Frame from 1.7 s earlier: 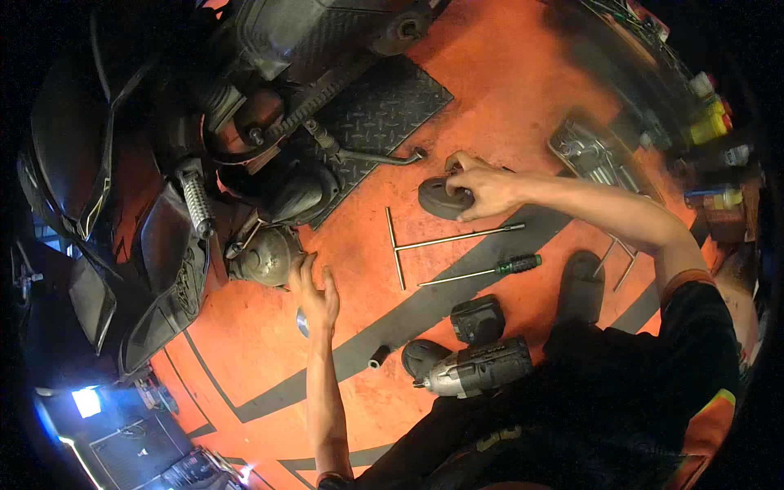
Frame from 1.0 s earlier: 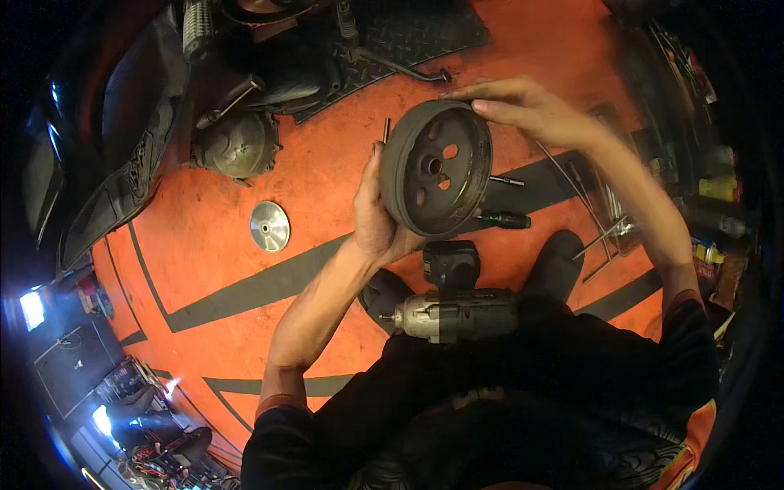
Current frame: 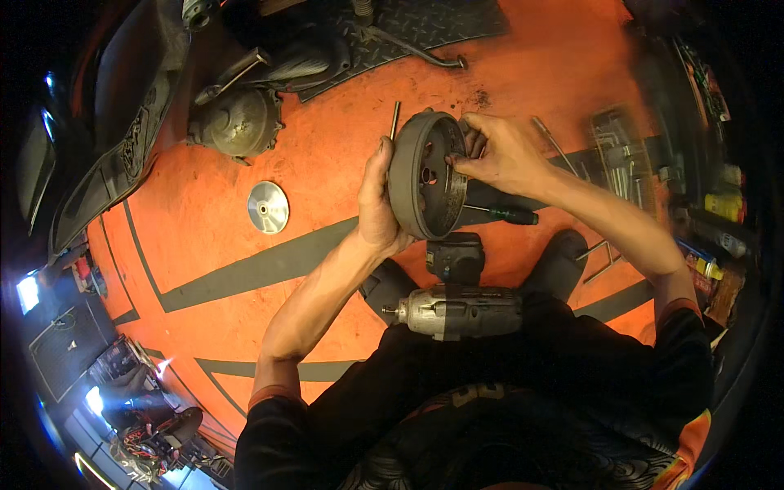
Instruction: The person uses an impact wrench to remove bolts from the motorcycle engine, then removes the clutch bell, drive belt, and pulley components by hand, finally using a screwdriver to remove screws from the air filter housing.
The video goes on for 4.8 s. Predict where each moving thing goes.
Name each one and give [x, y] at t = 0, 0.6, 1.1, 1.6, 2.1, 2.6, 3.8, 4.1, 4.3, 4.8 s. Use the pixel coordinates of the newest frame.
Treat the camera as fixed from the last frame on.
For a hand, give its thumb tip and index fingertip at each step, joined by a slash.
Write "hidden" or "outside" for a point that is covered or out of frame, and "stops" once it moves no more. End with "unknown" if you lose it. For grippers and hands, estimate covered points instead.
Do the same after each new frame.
dark clutch bell with holes: [428, 175] [269, 271] [290, 288] [285, 293] stops
clutch and driven pulley assembly: hidden hidden hidden outside hidden hidden [580, 81] [562, 108] [531, 99] [477, 166]
black toothed drive belt: outside outside outside outside outside outside [520, 43] [502, 69] [460, 70] [241, 195]
left hand: [373, 137]/[441, 143] [271, 261]/[248, 245] [299, 272]/[271, 250] outside outside outside unknown
right hand: [456, 161]/[462, 146] [487, 160]/[487, 149] [470, 69]/[468, 52] outside outside outside [593, 56]/[567, 57] [572, 85]/[543, 90] [539, 98]/[527, 86] [499, 190]/[484, 117]

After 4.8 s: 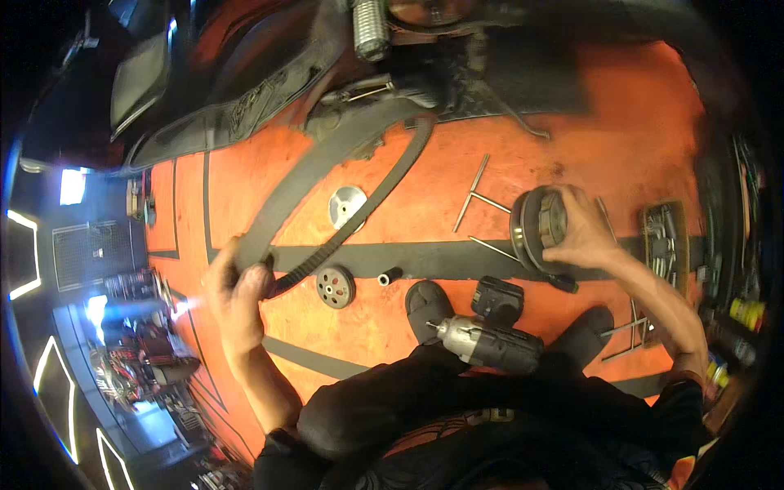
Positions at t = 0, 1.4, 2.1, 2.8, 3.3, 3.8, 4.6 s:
clutch and driven pulley assembly: [539, 228] [415, 204] stops
black toothed drive belt: [343, 190] [356, 172] [343, 216] [393, 197] [429, 200] [351, 202] [118, 215]
left hand: [259, 262]/[265, 261] [350, 221]/[371, 236] [263, 226]/[269, 226] [331, 233]/[295, 234] [359, 229]/[333, 225] [313, 215]/[269, 212] [117, 208]/[98, 221]
right hand: [551, 252]/[555, 187] [406, 107]/[386, 177] [430, 202]/[436, 221] [466, 163]/[466, 187] [492, 145]/[483, 164] [454, 209]/[446, 184] [435, 236]/[433, 210]

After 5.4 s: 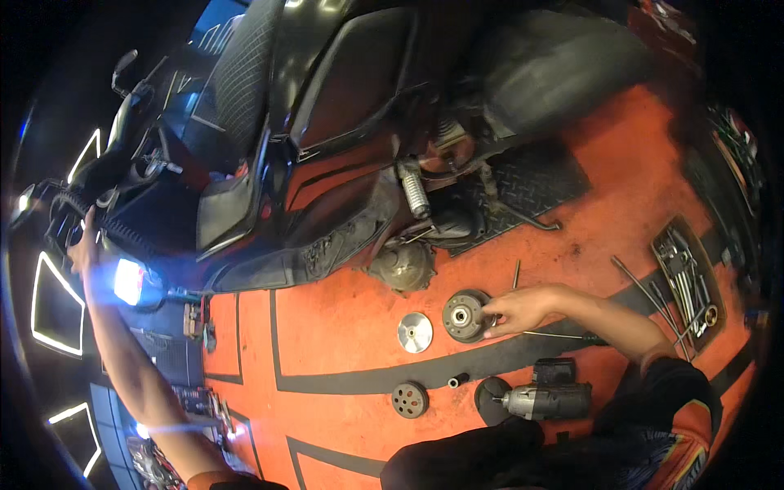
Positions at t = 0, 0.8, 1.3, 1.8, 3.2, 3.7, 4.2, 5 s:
black toothed drive belt: [104, 220] [130, 165] [130, 165] [130, 165] [130, 165] hidden hidden hidden
round ribbed variator pulley: [451, 152] [451, 159] [456, 159] [458, 160] [451, 166] [462, 178] [537, 293] [552, 271]
notched metal ramp plate: hidden hidden hidden hidden hidden hidden [543, 294] [554, 272]
steel pulley bushing sleeve: hidden hidden hidden hidden hidden hidden [546, 296] [556, 272]
left hand: [93, 205]/[71, 252] [292, 280]/[263, 266] [450, 183]/[455, 180] [448, 159]/[453, 155] [447, 166]/[463, 157] [461, 194]/[477, 184] [509, 275]/[542, 272] [529, 287]/[527, 281]
right hand: [486, 339]/[484, 322] [462, 157]/[471, 129] [466, 147]/[463, 125] [464, 150]/[461, 133] [457, 155]/[461, 136] [464, 187]/[468, 171] [540, 315]/[547, 256] [553, 295]/[563, 249]

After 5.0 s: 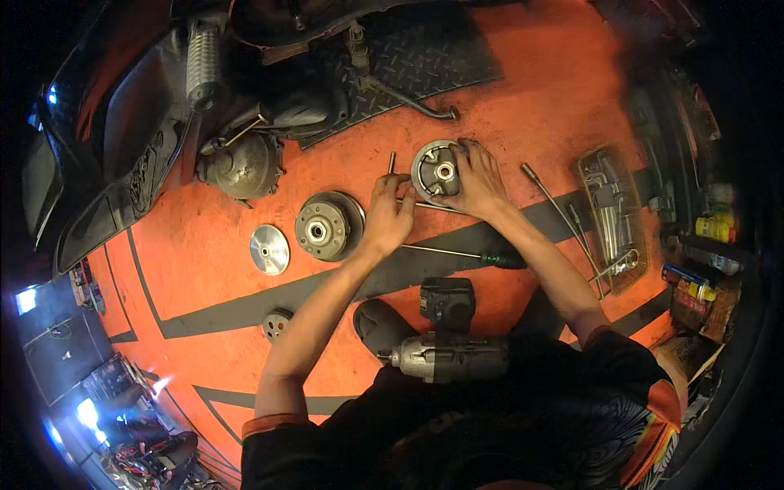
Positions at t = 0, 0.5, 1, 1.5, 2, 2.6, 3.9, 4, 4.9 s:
notched metal ramp plate: [442, 170] [447, 160] [370, 260] [376, 272] [379, 273] [365, 275] [369, 286] [368, 287] [376, 288]
left hand: [409, 191]/[405, 181] [355, 263]/[358, 251] [349, 243]/[364, 237] [349, 259]/[365, 255] [352, 258]/[368, 260] [335, 251]/[354, 254] [336, 292]/[347, 282] [337, 294]/[347, 282] [358, 324]/[344, 303]
right hand: [440, 199]/[456, 143] [438, 181]/[454, 142] [372, 273]/[373, 228] [388, 268]/[388, 265] [389, 268]/[391, 268] [374, 274]/[382, 273] [386, 273]/[389, 274] [385, 273]/[387, 274] [400, 269]/[373, 253]

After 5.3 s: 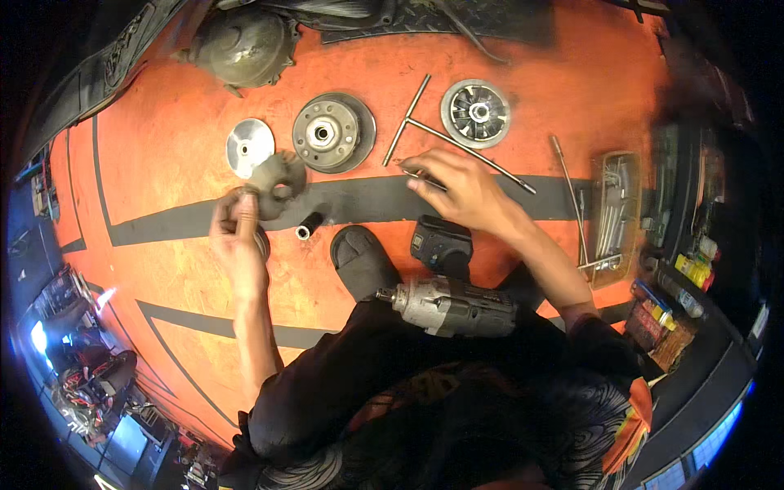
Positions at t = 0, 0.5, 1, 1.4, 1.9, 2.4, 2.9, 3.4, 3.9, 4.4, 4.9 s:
round ribbed variator pulley: [477, 113] [477, 113] [477, 113] [477, 113] [477, 113] [477, 113] [477, 113] [472, 113] [412, 138] [279, 180] [202, 237]
notched metal ramp plate: [277, 185] [221, 209] [222, 197] stops
steel pulley bushing sleeve: [480, 111] [480, 111] [488, 108] [378, 184] [132, 59] [127, 36] [131, 34] [131, 34] hidden hidden hidden
left hand: [248, 194]/[249, 188] [211, 220]/[219, 206] [213, 202]/[215, 209] [356, 204]/[339, 156] [141, 69]/[128, 63] [131, 44]/[115, 34] [185, 121]/[161, 113] [204, 153]/[194, 145] [325, 156]/[346, 154] [233, 191]/[263, 168] [194, 252]/[198, 235]
right hand: [413, 187]/[408, 166] [484, 127]/[494, 105] [482, 113]/[493, 103] [393, 188]/[391, 170] [425, 164]/[423, 141] [419, 198]/[419, 177] [483, 124]/[490, 114] [474, 124]/[487, 105] [427, 159]/[431, 128] [345, 201]/[329, 167] [447, 183]/[445, 164]

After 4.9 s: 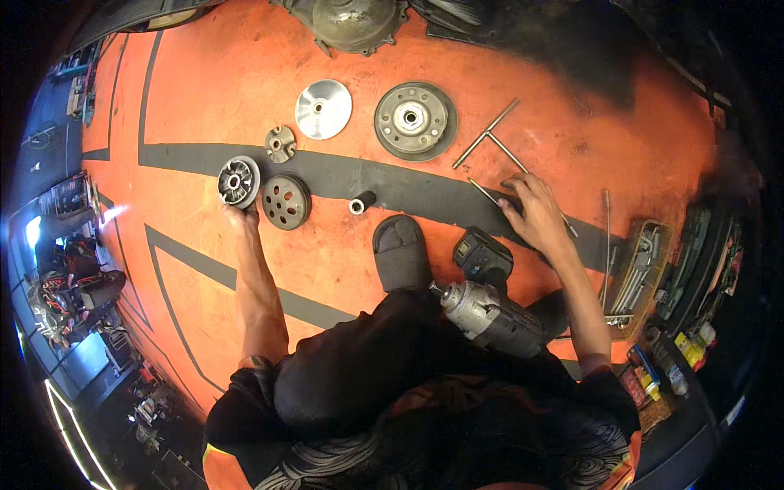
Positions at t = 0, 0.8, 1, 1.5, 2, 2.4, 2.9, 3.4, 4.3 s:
dark impact socket: [361, 202] [361, 202] [361, 202] [359, 204] [388, 209] [478, 218] [487, 223] stops
green-handled screwdriver: [500, 203] [496, 201] [500, 199] [540, 207] [546, 210] [611, 248] [637, 330] [626, 322] hidden
steel T-handle wrench: [512, 157] [512, 157] [512, 157] [516, 163] [521, 163] [588, 206] [658, 279] [648, 264] [658, 267]
left hand: [224, 194]/[233, 178] [244, 211]/[240, 225] [244, 190]/[221, 196] [367, 218]/[358, 189] [402, 220]/[394, 193] [475, 230]/[486, 204] [473, 230]/[485, 206] [446, 238]/[449, 226] [418, 238]/[430, 220]
right hand: [506, 202]/[509, 184] [491, 203]/[499, 188] [501, 205]/[511, 200] [534, 187]/[539, 175] [541, 189]/[545, 188] [609, 248]/[610, 234] [653, 306]/[656, 298] [633, 301]/[642, 286] [490, 316]/[498, 271]

